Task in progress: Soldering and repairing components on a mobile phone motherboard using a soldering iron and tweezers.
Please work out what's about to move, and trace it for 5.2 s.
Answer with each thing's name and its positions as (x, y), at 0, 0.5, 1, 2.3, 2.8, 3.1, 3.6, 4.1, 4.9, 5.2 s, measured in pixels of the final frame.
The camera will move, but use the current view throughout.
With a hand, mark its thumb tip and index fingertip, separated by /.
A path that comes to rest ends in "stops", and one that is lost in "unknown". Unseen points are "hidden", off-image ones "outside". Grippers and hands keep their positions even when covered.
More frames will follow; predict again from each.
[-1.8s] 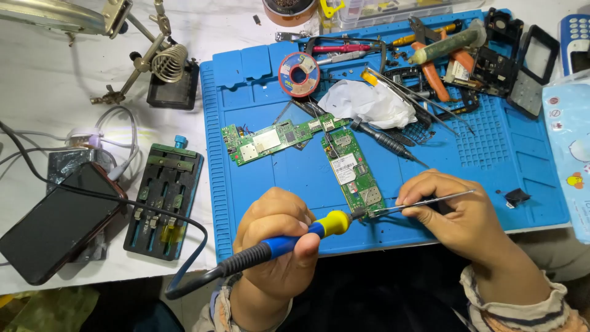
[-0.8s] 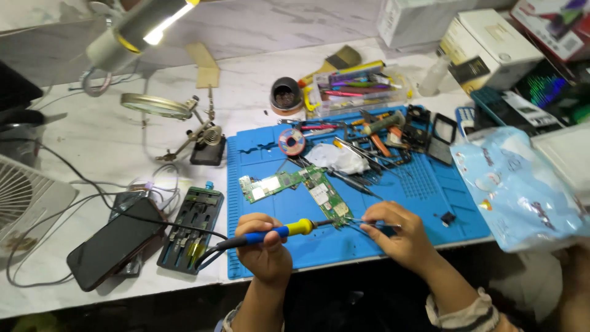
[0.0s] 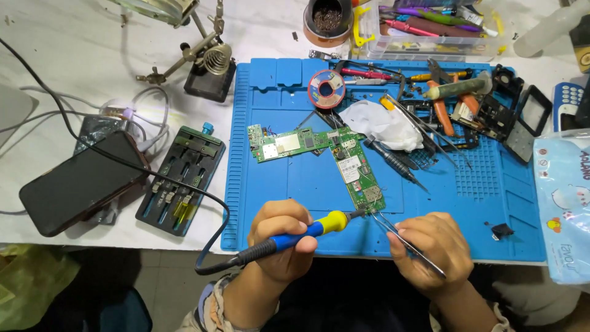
blue and yellow soldering iron: (302, 233) (311, 229) (309, 225) (309, 227) (309, 227) (309, 227) (309, 226) (309, 228) (309, 229) (314, 229)
curved metal tweezers: (410, 247) (411, 242) (426, 230) stops
left hand: (310, 246)/(301, 229) (322, 238)/(310, 222) (323, 232)/(308, 220) (324, 235)/(310, 222) (318, 236)/(306, 224) (320, 235)/(306, 223) (320, 235)/(306, 223) (317, 238)/(305, 225) (317, 239)/(305, 226) (326, 238)/(313, 226)
right hand: (388, 234)/(402, 236) (391, 229)/(400, 231) (404, 220)/(409, 224) stops

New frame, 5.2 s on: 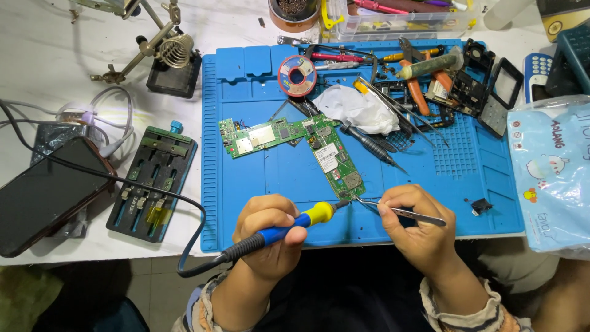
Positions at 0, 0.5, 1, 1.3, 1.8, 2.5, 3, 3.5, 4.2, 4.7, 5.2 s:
blue and yellow soldering iron: (289, 225) (287, 226) (286, 226) (288, 226) (283, 229) (286, 227) (286, 222) (280, 224) (284, 224) (283, 224) (276, 224)
left hand: (301, 234)/(289, 221) (299, 233)/(286, 224) (298, 234)/(285, 225) (301, 234)/(285, 225) (295, 238)/(282, 228) (302, 234)/(288, 225) (304, 228)/(287, 218) (295, 230)/(282, 221) (300, 230)/(287, 221) (298, 230)/(284, 218) (289, 229)/(278, 217)

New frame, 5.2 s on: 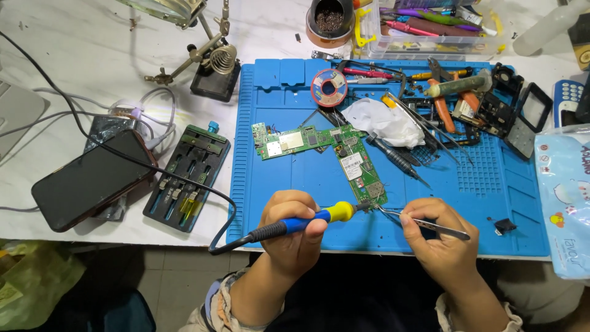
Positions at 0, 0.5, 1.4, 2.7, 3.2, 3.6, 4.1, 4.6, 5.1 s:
curved metal tweezers: (426, 224) (426, 224) (427, 224) (406, 241) (403, 239) (419, 228) (420, 235) (452, 209) (422, 212)
left hand: (321, 225)/(309, 214) (323, 225)/(311, 214) (327, 224)/(313, 214) (321, 216)/(310, 213) (319, 214)/(311, 208) (322, 214)/(311, 208) (317, 217)/(308, 212) (310, 215)/(303, 207) (317, 215)/(308, 209)
right hand: (404, 215)/(409, 219) (404, 215)/(410, 218) (405, 214)/(410, 218) (384, 227)/(399, 234) (385, 225)/(396, 230) (400, 217)/(404, 221) (399, 226)/(408, 223) (434, 206)/(441, 202) (403, 213)/(403, 209)

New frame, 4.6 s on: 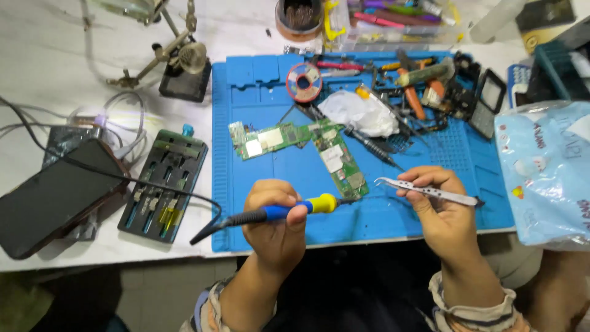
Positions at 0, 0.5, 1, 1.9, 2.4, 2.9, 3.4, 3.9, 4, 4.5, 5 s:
blue and yellow soldering iron: (289, 209) (292, 210) (294, 206) (286, 211) (297, 212) (316, 215) (317, 218) (319, 214) (319, 213) (315, 213) (310, 213)
curved metal tweezers: (429, 191) (402, 196) (393, 177) (397, 185) (407, 197) (438, 226) (420, 244) (425, 239) (425, 239) (428, 236) (427, 234)
green phone motherboard with white barcode label: (339, 163) (339, 163) (339, 163) (339, 163) (353, 183) stops
left hand: (298, 209)/(291, 202) (305, 209)/(295, 205) (308, 206)/(298, 199) (290, 210)/(285, 203) (302, 212)/(298, 204) (326, 217)/(318, 209) (328, 220)/(318, 212) (331, 218)/(320, 209) (332, 218)/(321, 209) (324, 213)/(317, 208) (317, 213)/(312, 208)
right hand: (412, 190)/(418, 186) (385, 199)/(385, 195) (383, 184)/(387, 178) (388, 189)/(396, 188) (397, 204)/(401, 198) (415, 223)/(428, 220) (401, 237)/(415, 235) (406, 232)/(416, 233) (406, 233)/(416, 232) (407, 231)/(418, 230) (408, 230)/(420, 228)

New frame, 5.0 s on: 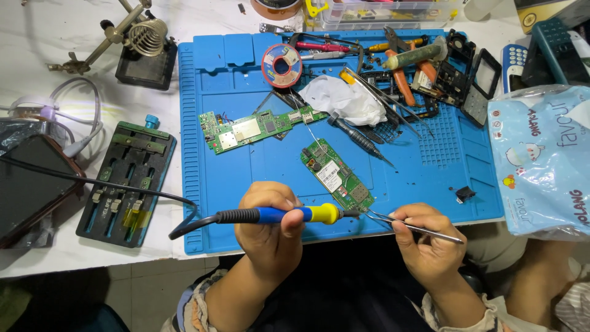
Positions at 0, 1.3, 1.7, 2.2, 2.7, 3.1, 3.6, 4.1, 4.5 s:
blue and yellow soldering iron: (288, 215) (297, 219) (297, 221) (269, 237) (254, 246) (258, 272) (270, 244) (251, 245) (244, 245)
curved metal tweezers: (417, 229) (417, 229) (417, 230) (383, 233) (395, 216) (385, 197) (391, 190) (422, 186) (345, 175)
green phone motherboard with white barcode label: (336, 177) (336, 177) (336, 177) (323, 166) (322, 167) (322, 167) (326, 165) (319, 160) (319, 160)
left hand: (294, 217)/(291, 208) (306, 221)/(299, 213) (306, 224)/(299, 213) (269, 253)/(256, 237) (236, 277)/(232, 254) (231, 329)/(235, 295) (259, 268)/(252, 244) (234, 270)/(234, 247) (236, 268)/(236, 246)
right hand: (396, 225)/(409, 223) (396, 225)/(408, 223) (396, 225)/(407, 224) (364, 228)/(379, 226) (372, 219)/(381, 213) (369, 200)/(371, 199) (373, 197)/(380, 196) (402, 184)/(410, 180) (333, 183)/(330, 172)

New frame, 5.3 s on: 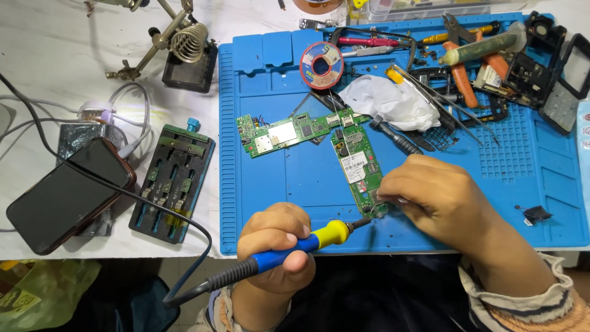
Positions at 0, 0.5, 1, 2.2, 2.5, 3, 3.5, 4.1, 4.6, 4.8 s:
blue and yellow soldering iron: (297, 247) (300, 242) (302, 243) (303, 244) (305, 243) (305, 236) (301, 234) (302, 235) (303, 241) (303, 242)
left hand: (298, 257)/(290, 241) (302, 252)/(291, 236) (302, 252)/(290, 237) (305, 252)/(291, 238) (308, 249)/(294, 238) (309, 242)/(295, 231) (303, 232)/(293, 225) (304, 237)/(293, 227) (305, 245)/(294, 234) (303, 246)/(292, 234)
right hand: (391, 190)/(381, 196) (399, 181)/(382, 194) (400, 178)/(382, 194) (392, 180)/(378, 193) (390, 181)/(378, 194) (391, 178)/(377, 193) stops

